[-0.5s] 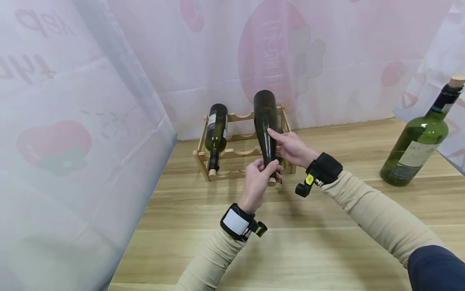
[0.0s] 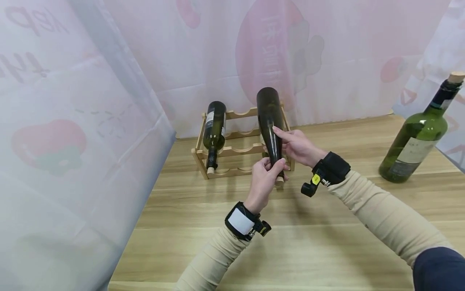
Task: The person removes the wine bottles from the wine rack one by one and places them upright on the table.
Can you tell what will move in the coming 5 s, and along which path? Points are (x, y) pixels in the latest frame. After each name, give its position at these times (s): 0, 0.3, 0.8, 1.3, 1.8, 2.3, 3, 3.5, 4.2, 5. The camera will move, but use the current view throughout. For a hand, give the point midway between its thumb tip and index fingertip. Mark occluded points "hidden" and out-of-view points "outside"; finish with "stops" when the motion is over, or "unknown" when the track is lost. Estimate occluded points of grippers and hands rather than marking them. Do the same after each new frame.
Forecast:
tall brown wine bottle: (271, 124) (276, 123) (284, 121) (291, 122) (296, 123) (302, 123) (310, 124) (316, 125) (319, 125) (324, 125)
left hand: (278, 160) (282, 160) (290, 160) (299, 160) (304, 161) (310, 161) (318, 162) (324, 164) (327, 165) (329, 165)
right hand: (265, 132) (270, 132) (278, 131) (285, 131) (290, 133) (295, 132) (304, 133) (309, 134) (312, 134) (316, 134)

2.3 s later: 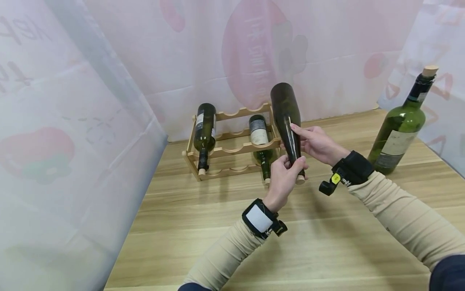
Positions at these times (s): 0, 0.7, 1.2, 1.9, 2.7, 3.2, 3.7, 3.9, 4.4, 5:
tall brown wine bottle: (288, 121) (296, 121) (302, 122) (305, 123) (309, 122) stops
left hand: (297, 158) (305, 159) (311, 160) (313, 161) stops
right hand: (282, 130) (290, 131) (295, 131) (298, 131) (302, 131) stops

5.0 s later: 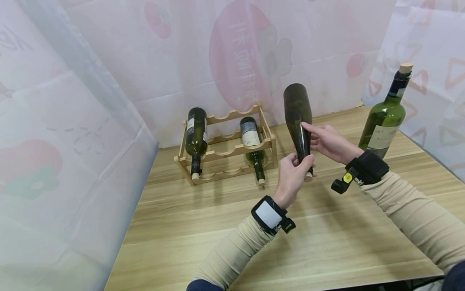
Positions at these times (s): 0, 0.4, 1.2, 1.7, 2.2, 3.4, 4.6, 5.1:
tall brown wine bottle: (299, 121) (300, 119) (301, 125) (304, 125) (307, 128) (322, 113) (322, 118) (320, 120)
left hand: (306, 157) (305, 156) (306, 154) (303, 151) (296, 144) (297, 132) (298, 141) (297, 145)
right hand: (294, 129) (297, 126) (293, 133) (294, 133) (297, 131) (309, 112) (314, 107) (314, 107)

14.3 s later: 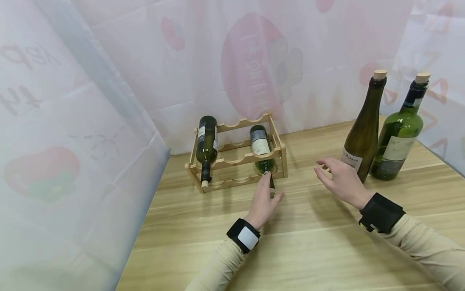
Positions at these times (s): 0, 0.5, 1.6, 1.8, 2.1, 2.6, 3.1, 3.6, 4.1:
right hand: (310, 167) (300, 166) (293, 166) (292, 166) (292, 166) (294, 166) (295, 166) (295, 166) (280, 167)

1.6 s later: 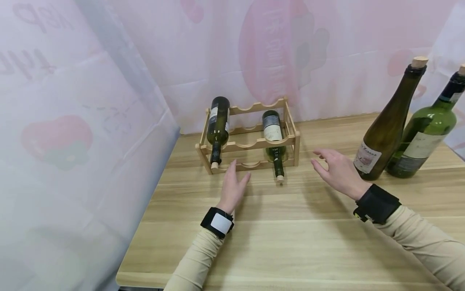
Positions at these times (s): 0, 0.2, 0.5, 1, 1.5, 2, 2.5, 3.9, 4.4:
right hand: (307, 156) (306, 156) (306, 156) (308, 156) (310, 156) (309, 157) (293, 156) (240, 141) (234, 139)

